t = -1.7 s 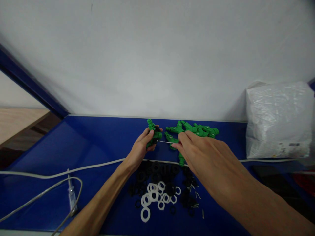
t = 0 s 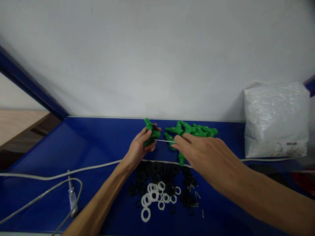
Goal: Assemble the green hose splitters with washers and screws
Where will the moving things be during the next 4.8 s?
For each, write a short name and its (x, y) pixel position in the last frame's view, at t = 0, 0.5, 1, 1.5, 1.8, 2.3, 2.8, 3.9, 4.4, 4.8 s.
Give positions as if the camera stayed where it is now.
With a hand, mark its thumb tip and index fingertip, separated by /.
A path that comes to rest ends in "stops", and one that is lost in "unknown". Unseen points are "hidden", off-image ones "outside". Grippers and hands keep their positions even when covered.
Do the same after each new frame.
red-and-blue-handled screwdriver: (174, 142) (174, 147) (176, 147) (179, 151) (172, 149) (180, 153) (171, 149) (207, 168) (210, 173) (213, 177)
left hand: (155, 130)/(158, 126) (156, 134)/(159, 124) (155, 134)/(158, 124) (157, 135)/(160, 125) (156, 135)/(159, 125) (157, 136)/(160, 126) (156, 135)/(159, 125) (147, 123)/(157, 124) stops
right hand: (181, 146)/(177, 147) (184, 147)/(172, 148) (174, 148)/(176, 156) (187, 154)/(174, 149) (185, 154)/(168, 147) (176, 155)/(174, 157) (180, 154)/(166, 148) (211, 174)/(204, 168) unknown

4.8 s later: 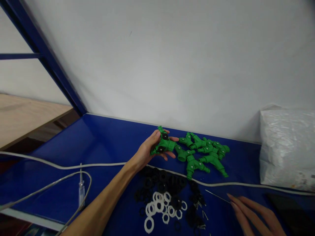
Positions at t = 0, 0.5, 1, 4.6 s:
green Y-shaped hose splitter with black knobs: (164, 144) (172, 151) (175, 156) (180, 154)
red-and-blue-handled screwdriver: (228, 196) (234, 204) stops
left hand: (160, 131)/(169, 133) (169, 139)/(176, 140) (174, 144)/(181, 145) (143, 214)/(148, 199)

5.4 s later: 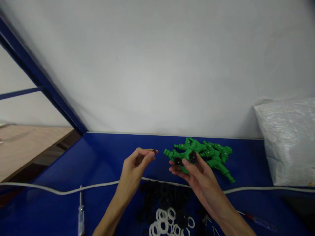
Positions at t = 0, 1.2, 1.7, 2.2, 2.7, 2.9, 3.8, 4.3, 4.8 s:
green Y-shaped hose splitter with black knobs: (184, 159) (187, 162) (188, 165) (189, 161) (185, 155) (187, 154) (191, 160) (188, 163) (188, 164)
small black O-ring: (154, 151) (167, 158) (170, 163) (170, 160) (170, 155) (174, 160) (173, 167) (174, 174) (176, 174)
left hand: (153, 155)/(153, 159) (170, 162)/(168, 157) (168, 162)/(167, 162) (170, 159)/(175, 156) (169, 156)/(172, 153) (174, 161)/(176, 157) (172, 165)/(175, 163) (171, 170)/(175, 171) (172, 173)/(182, 170)
right hand: (183, 159)/(183, 159) (184, 163)/(178, 162) (187, 163)/(179, 166) (189, 158)/(182, 162) (189, 156)/(188, 143) (179, 162)/(192, 140) (179, 168)/(194, 143) (178, 174)/(189, 147) (180, 173)/(188, 148)

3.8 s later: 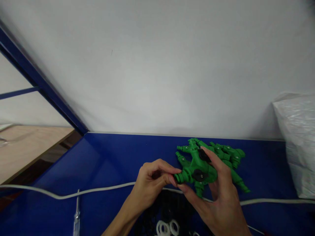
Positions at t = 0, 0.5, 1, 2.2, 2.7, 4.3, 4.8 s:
green Y-shaped hose splitter with black knobs: (198, 170) (194, 173) (195, 174) (194, 176) (194, 180) (187, 179) (186, 182)
small black O-ring: (177, 178) (177, 188) (180, 189) (184, 195) (184, 200) (170, 193) (171, 202)
left hand: (175, 176)/(178, 174) (174, 183)/(179, 183) (175, 187)/(187, 183) (178, 193)/(186, 191) (179, 191)/(184, 196) unknown
right hand: (183, 178)/(202, 149) (182, 186)/(195, 153) (184, 185)/(194, 153) (183, 192)/(187, 157) (183, 196)/(186, 159) (175, 197)/(183, 164) (181, 194)/(182, 163)

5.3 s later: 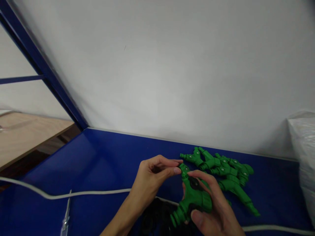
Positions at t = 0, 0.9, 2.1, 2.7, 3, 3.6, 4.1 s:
green Y-shaped hose splitter with black knobs: (193, 197) (199, 210) (205, 214) (204, 222) (205, 226) (203, 220) (199, 197)
small black O-ring: (175, 218) hidden hidden hidden hidden hidden (197, 230)
small black O-ring: (180, 168) (185, 187) (191, 203) (192, 216) (191, 220) (188, 212) (189, 188)
left hand: (181, 169)/(178, 168) (191, 197)/(184, 186) (196, 221)/(197, 201) (192, 212)/(194, 208) (191, 215)/(190, 212) (195, 206)/(185, 205) (193, 197)/(190, 183)
right hand: (193, 207)/(188, 176) (189, 198)/(183, 181) (191, 207)/(187, 210) (188, 218)/(186, 222) (191, 225)/(187, 224) (186, 215)/(183, 217) (191, 197)/(187, 180)

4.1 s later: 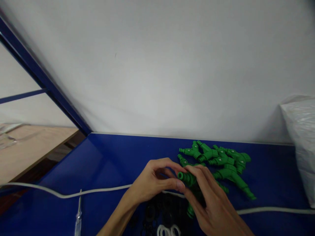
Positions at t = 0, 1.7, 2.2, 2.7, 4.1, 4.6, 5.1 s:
green Y-shaped hose splitter with black knobs: (192, 185) (150, 159) (153, 160) (153, 160) (164, 170) (165, 172) (164, 176)
left hand: (185, 184)/(185, 173) (149, 147)/(163, 144) (152, 149)/(166, 146) (151, 149)/(166, 146) (162, 157)/(181, 160) (163, 159)/(187, 165) (162, 164)/(189, 177)
right hand: (186, 185)/(182, 171) outside outside unknown

